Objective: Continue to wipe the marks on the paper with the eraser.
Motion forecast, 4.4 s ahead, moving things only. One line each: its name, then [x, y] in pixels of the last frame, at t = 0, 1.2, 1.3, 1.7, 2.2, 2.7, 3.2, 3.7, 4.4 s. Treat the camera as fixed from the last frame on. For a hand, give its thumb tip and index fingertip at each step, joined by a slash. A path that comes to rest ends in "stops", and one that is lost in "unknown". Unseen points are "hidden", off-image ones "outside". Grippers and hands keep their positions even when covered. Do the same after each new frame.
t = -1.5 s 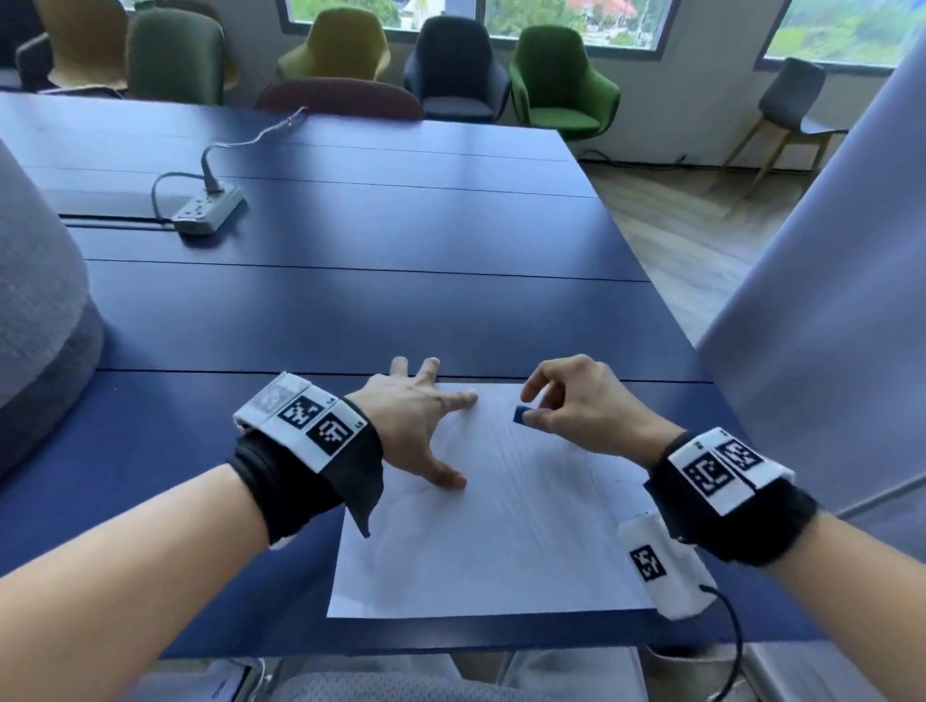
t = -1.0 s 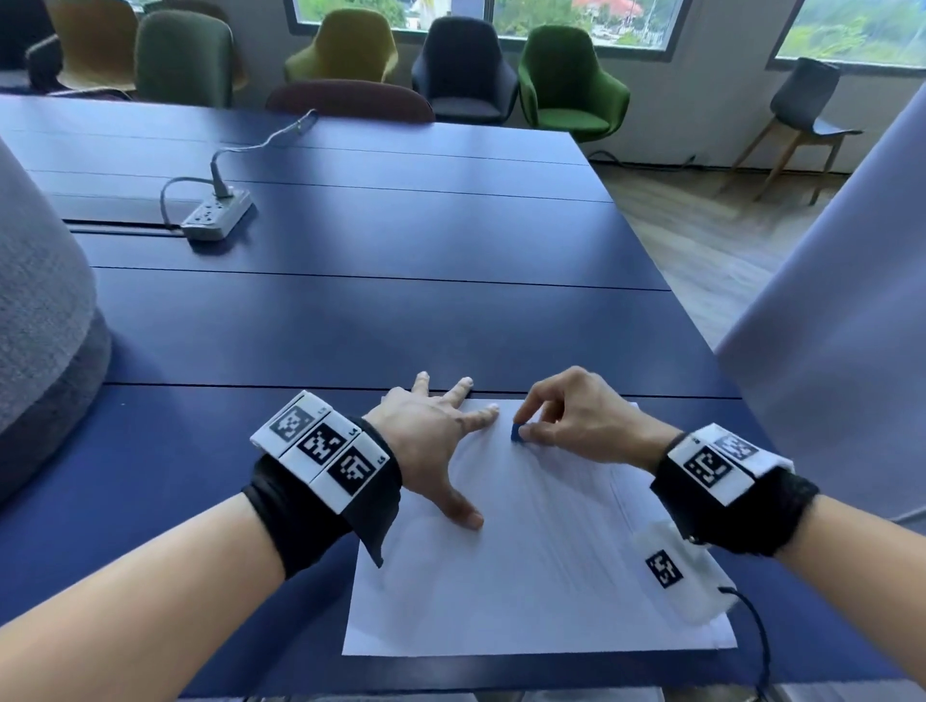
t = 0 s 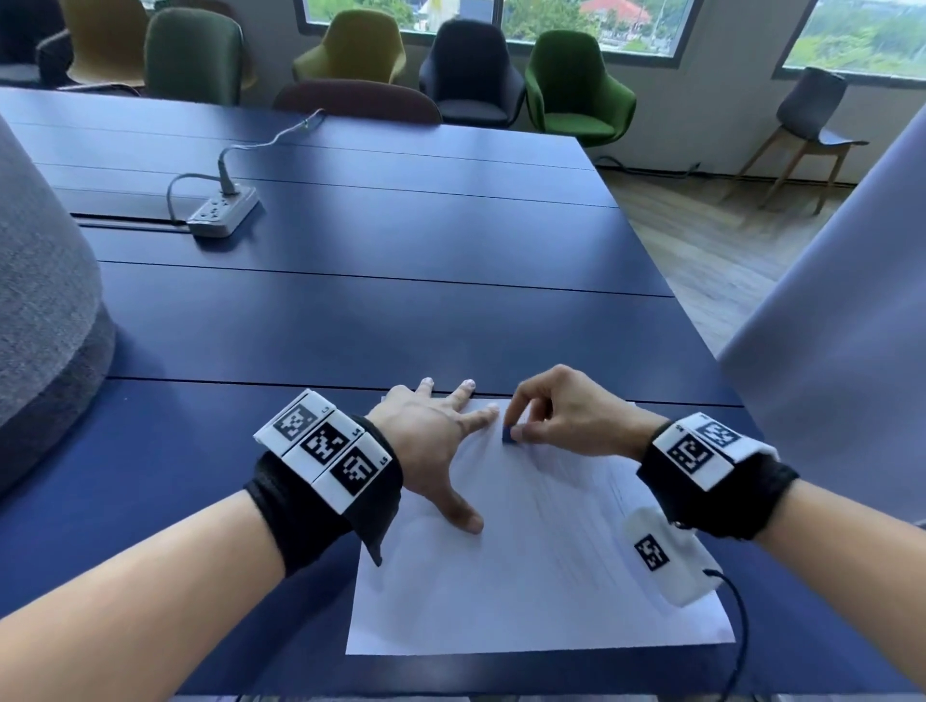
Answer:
small blue eraser: [508, 433] [525, 515] [526, 519] [531, 528] [547, 601] [524, 486] [521, 429] [530, 485] [537, 518]
right hand: [513, 433]/[511, 433] [529, 513]/[523, 514] [529, 508]/[521, 509] [545, 524]/[532, 528] [557, 595]/[545, 600] [524, 484]/[522, 482] [524, 429]/[521, 429] [535, 484]/[530, 485] [543, 511]/[535, 514]

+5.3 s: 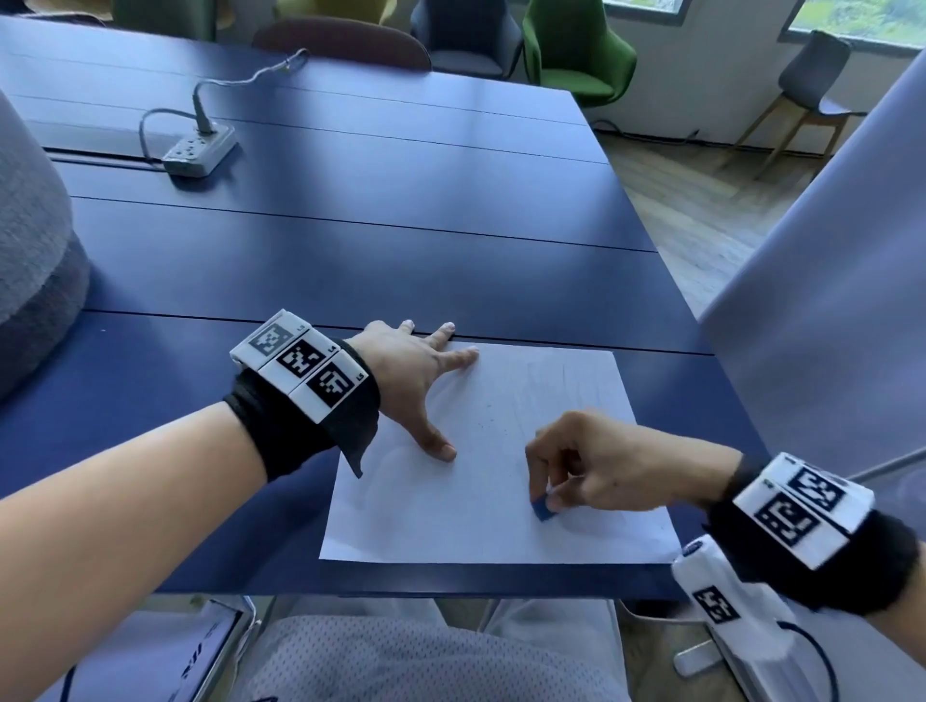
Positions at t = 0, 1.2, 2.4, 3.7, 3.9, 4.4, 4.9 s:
small blue eraser: [541, 508] [496, 449] [511, 367] [515, 411] [505, 385] [530, 464] [514, 426]
right hand: [547, 501]/[536, 504] [508, 446]/[496, 448] [517, 367]/[512, 367] [521, 408]/[517, 410] [511, 382]/[506, 384] [537, 459]/[530, 462] [524, 424]/[515, 427]

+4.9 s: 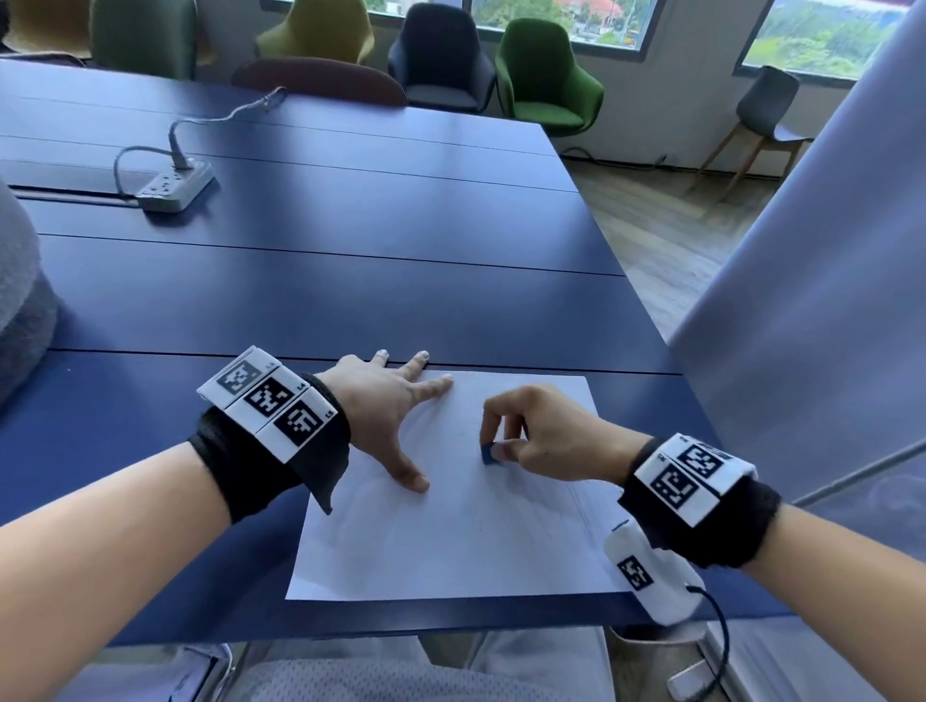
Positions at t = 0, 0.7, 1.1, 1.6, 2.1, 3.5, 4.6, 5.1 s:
small blue eraser: [488, 453] [513, 489] [508, 508] [491, 430] [494, 397] [494, 454] [477, 456] [510, 546]
white sheet of paper with pencil marks: [467, 482] [467, 482] [455, 491] [453, 504] [457, 495] stops
left hand: [425, 493]/[453, 374] [423, 493]/[453, 375] [406, 504]/[451, 383] [394, 517]/[461, 395] [402, 513]/[474, 391] stops
right hand: [498, 451]/[489, 455] [523, 488]/[514, 491] [511, 505]/[505, 503] [492, 427]/[493, 427] [494, 398]/[494, 398] [495, 445]/[490, 445] [486, 455]/[478, 458] [513, 540]/[504, 541]

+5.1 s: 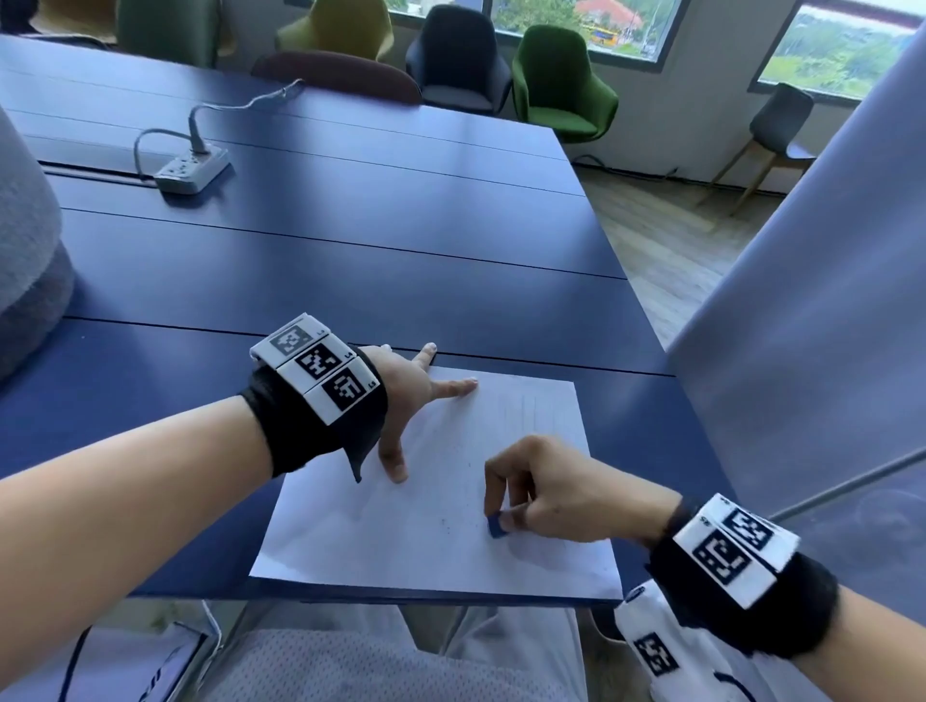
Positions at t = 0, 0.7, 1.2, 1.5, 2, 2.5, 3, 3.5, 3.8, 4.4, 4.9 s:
small blue eraser: [496, 525] [497, 513] [500, 454] [496, 458] [493, 439] [508, 510] [509, 504] [503, 396] [502, 405] [507, 483] [499, 477]
right hand: [499, 520]/[491, 520] [510, 508]/[495, 512] [505, 452]/[495, 453] [502, 454]/[496, 456] [502, 438]/[493, 440] [514, 503]/[504, 507] [517, 500]/[507, 501] [510, 397]/[503, 397] [510, 405]/[502, 406] [516, 475]/[507, 477] [510, 475]/[500, 476]

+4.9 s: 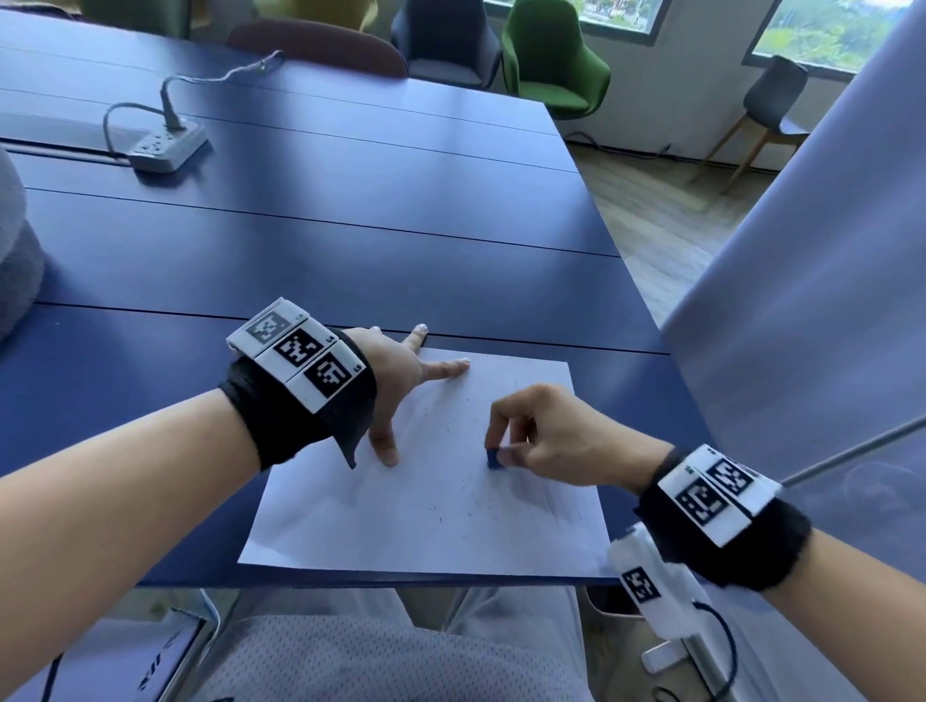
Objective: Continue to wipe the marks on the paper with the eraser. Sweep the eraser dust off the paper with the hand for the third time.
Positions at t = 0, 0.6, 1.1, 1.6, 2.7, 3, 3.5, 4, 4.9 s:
small blue eraser: [493, 459] [545, 476] [573, 508] [573, 512] [571, 517] [572, 514] [571, 515] [572, 514] [576, 508]
left hand: [385, 475]/[464, 361] [387, 471]/[462, 361] [543, 644]/[526, 482] [441, 489]/[362, 426] [505, 472]/[482, 387] [508, 511]/[508, 424] [519, 557]/[512, 458] [562, 454]/[541, 386] [470, 444]/[484, 359]
right hand: [504, 456]/[495, 458] [549, 479]/[544, 473] [567, 511]/[563, 510] [568, 518]/[571, 520] [565, 521]/[565, 522] [566, 525]/[564, 517] [564, 527]/[567, 526] [564, 526]/[567, 517] [563, 519]/[570, 515]

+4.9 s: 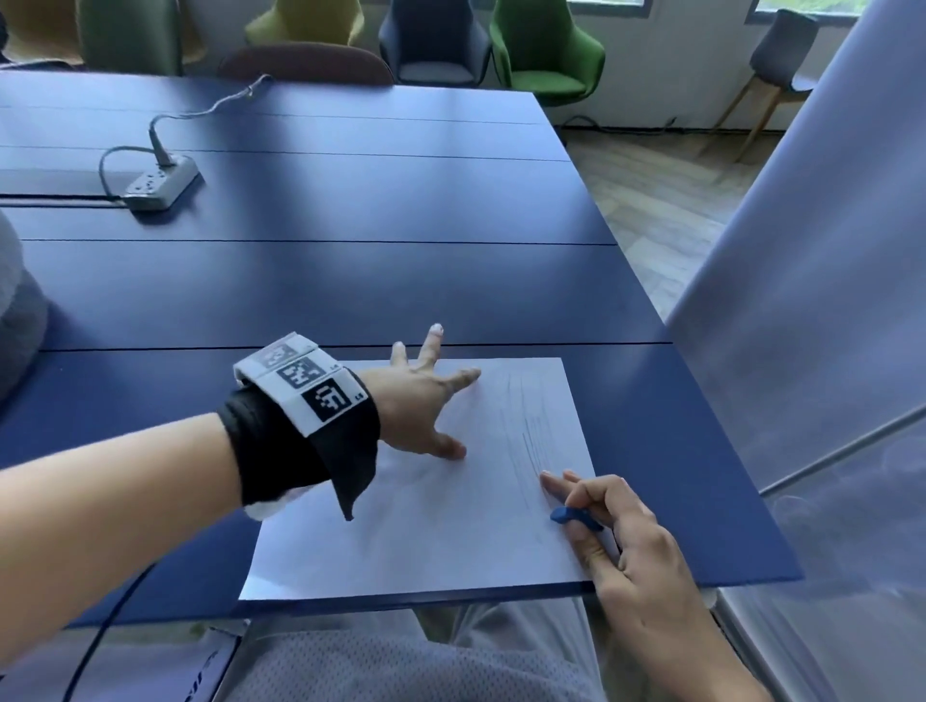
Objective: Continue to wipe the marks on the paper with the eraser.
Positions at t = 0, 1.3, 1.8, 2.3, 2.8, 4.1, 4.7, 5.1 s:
small blue eraser: [572, 515] [494, 374] [503, 375] [506, 380] [511, 382] [505, 396] [513, 383] [519, 372]
right hand: [560, 527]/[564, 524] [496, 372]/[498, 373] [502, 376]/[507, 377] [506, 376]/[510, 377] [511, 383]/[514, 383] [506, 398]/[502, 395] [517, 384]/[513, 382] [524, 373]/[522, 373]

